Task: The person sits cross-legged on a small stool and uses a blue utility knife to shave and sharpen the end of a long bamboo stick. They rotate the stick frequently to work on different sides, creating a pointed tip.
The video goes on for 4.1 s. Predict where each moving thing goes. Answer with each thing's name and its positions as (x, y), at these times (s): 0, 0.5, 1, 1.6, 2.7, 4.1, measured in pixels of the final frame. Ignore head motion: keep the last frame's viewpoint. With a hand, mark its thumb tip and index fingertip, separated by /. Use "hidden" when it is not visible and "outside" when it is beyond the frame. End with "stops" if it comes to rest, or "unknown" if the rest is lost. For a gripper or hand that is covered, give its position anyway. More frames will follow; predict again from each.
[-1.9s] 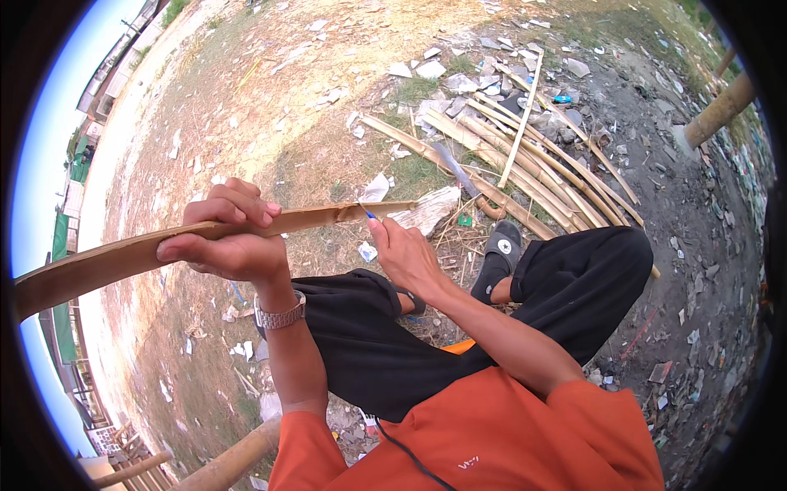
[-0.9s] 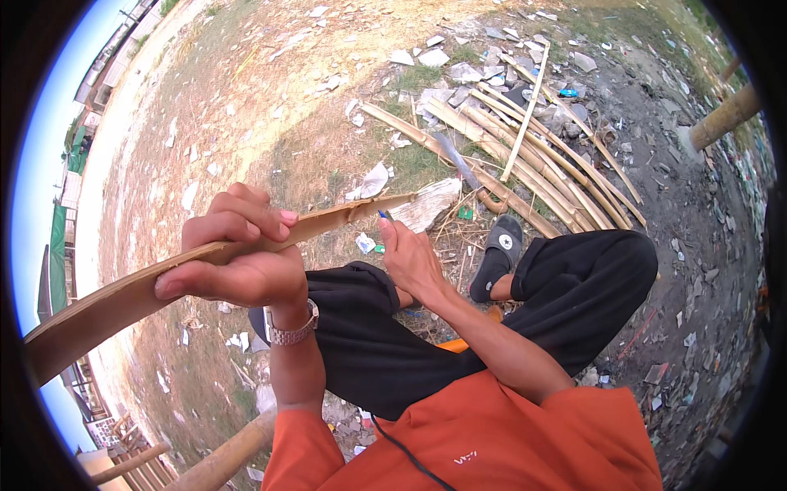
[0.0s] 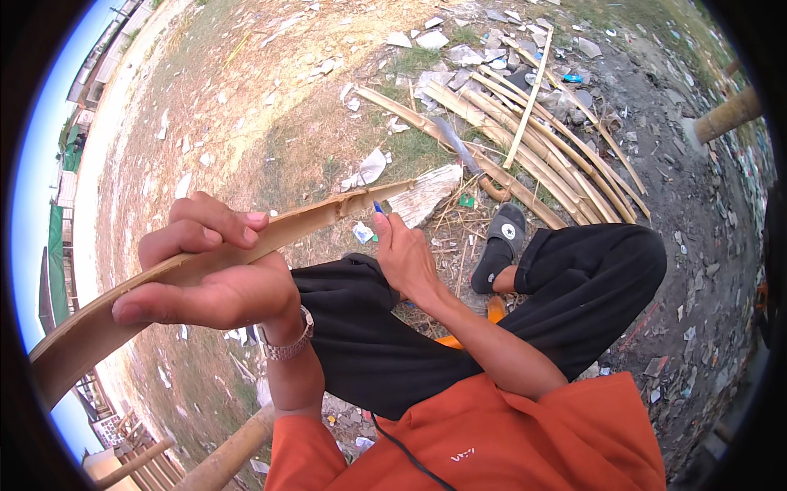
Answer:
long split bamboo stick: (289, 227) (298, 231) (309, 235) (318, 223) (323, 231) (332, 226)
blue utility knife: (379, 209) (376, 208) (392, 212) (390, 204) (397, 205) (423, 223)
left hand: (124, 331)/(199, 233) (133, 338)/(210, 235) (144, 347)/(228, 248) (152, 365)/(250, 279) (151, 371)/(253, 283) (137, 331)/(247, 251)
right hand: (378, 219)/(387, 235) (379, 218)/(386, 235) (395, 219)/(406, 234) (393, 212)/(399, 229) (403, 210)/(405, 232) (421, 216)/(426, 235)

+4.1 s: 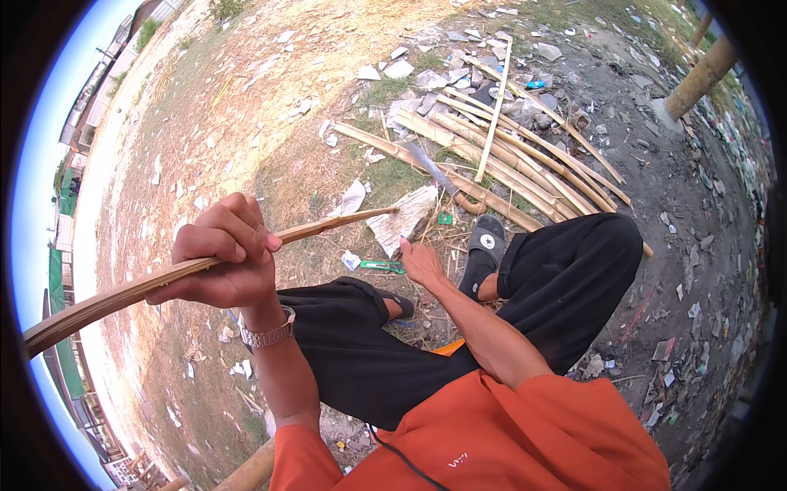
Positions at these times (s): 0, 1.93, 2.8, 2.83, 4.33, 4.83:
long split bamboo stick: (295, 233) (283, 225) (285, 223) (283, 222) (290, 228) (264, 231)
blue utility knife: (403, 241) (363, 224) (373, 221) (373, 219) (413, 241) (381, 217)
left hand: (146, 317)/(233, 255) (145, 307)/(215, 235) (151, 302)/(227, 237) (150, 304)/(227, 239) (143, 313)/(225, 248) (113, 303)/(184, 253)
right hand: (400, 234)/(408, 252) (360, 230)/(369, 247) (375, 225)/(383, 243) (375, 226)/(383, 244) (413, 234)/(421, 251) (384, 219)/(390, 241)

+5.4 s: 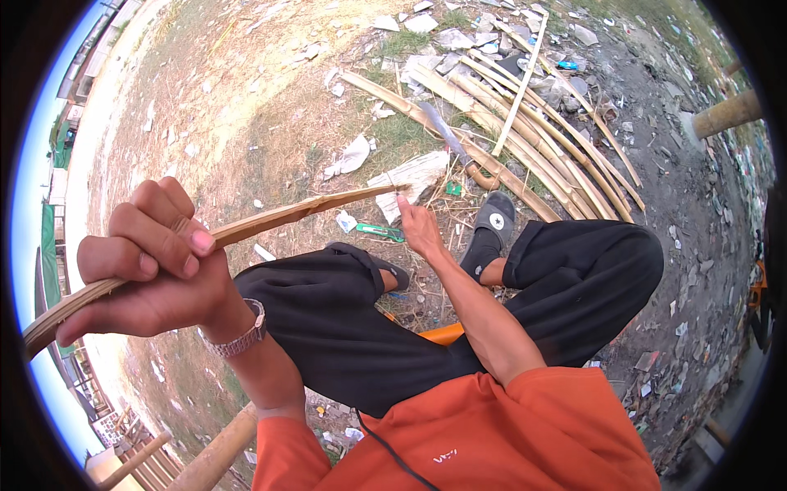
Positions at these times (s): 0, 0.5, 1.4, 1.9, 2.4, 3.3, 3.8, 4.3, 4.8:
long split bamboo stick: (250, 226) (249, 229) (239, 232) (251, 236) (260, 230) (267, 250) (299, 274) (279, 261) (292, 269)
blue utility knife: (398, 195) (405, 200) (385, 196) (392, 198) (420, 203) (359, 225) (366, 238) (354, 227) (379, 214)
left hand: (72, 348)/(143, 277) (76, 360)/(145, 284) (70, 346)/(136, 252) (71, 347)/(145, 246) (72, 357)/(155, 265) (101, 393)/(173, 313) (154, 450)/(214, 351) (104, 391)/(182, 316) (117, 391)/(211, 304)
right hand: (404, 199)/(408, 221) (409, 202)/(413, 220) (389, 199)/(391, 218) (394, 200)/(398, 218) (421, 209)/(423, 227) (368, 231)/(375, 267) (379, 245)/(379, 290) (361, 239)/(368, 261) (386, 227)/(382, 254)

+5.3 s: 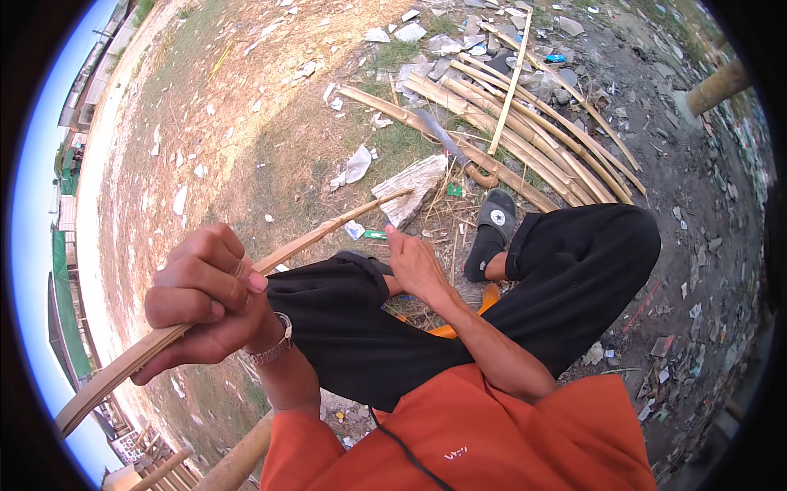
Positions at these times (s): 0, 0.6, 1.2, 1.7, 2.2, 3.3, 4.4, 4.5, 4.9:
long split bamboo stick: (282, 254) (288, 258) (298, 251) (284, 251) (296, 257) (282, 249) (260, 230) (267, 236) (264, 229)
blue utility knife: (389, 227) (382, 225) (401, 221) (402, 214) (395, 220) (409, 210) (390, 199) (417, 209) (376, 192)
left hand: (144, 387)/(212, 315) (142, 386)/(218, 317) (140, 372)/(226, 300) (128, 362)/(209, 304) (137, 376)/(219, 310) (124, 354)/(203, 293) (103, 316)/(167, 257) (107, 323)/(175, 266) (105, 320)/(176, 255)
right hand: (385, 226)/(390, 252) (386, 227)/(388, 251) (397, 222)/(404, 244) (401, 217)/(406, 240) (400, 220)/(403, 244) (410, 206)/(413, 227) (398, 202)/(406, 223) (418, 209)/(426, 228) (384, 193)/(391, 217)

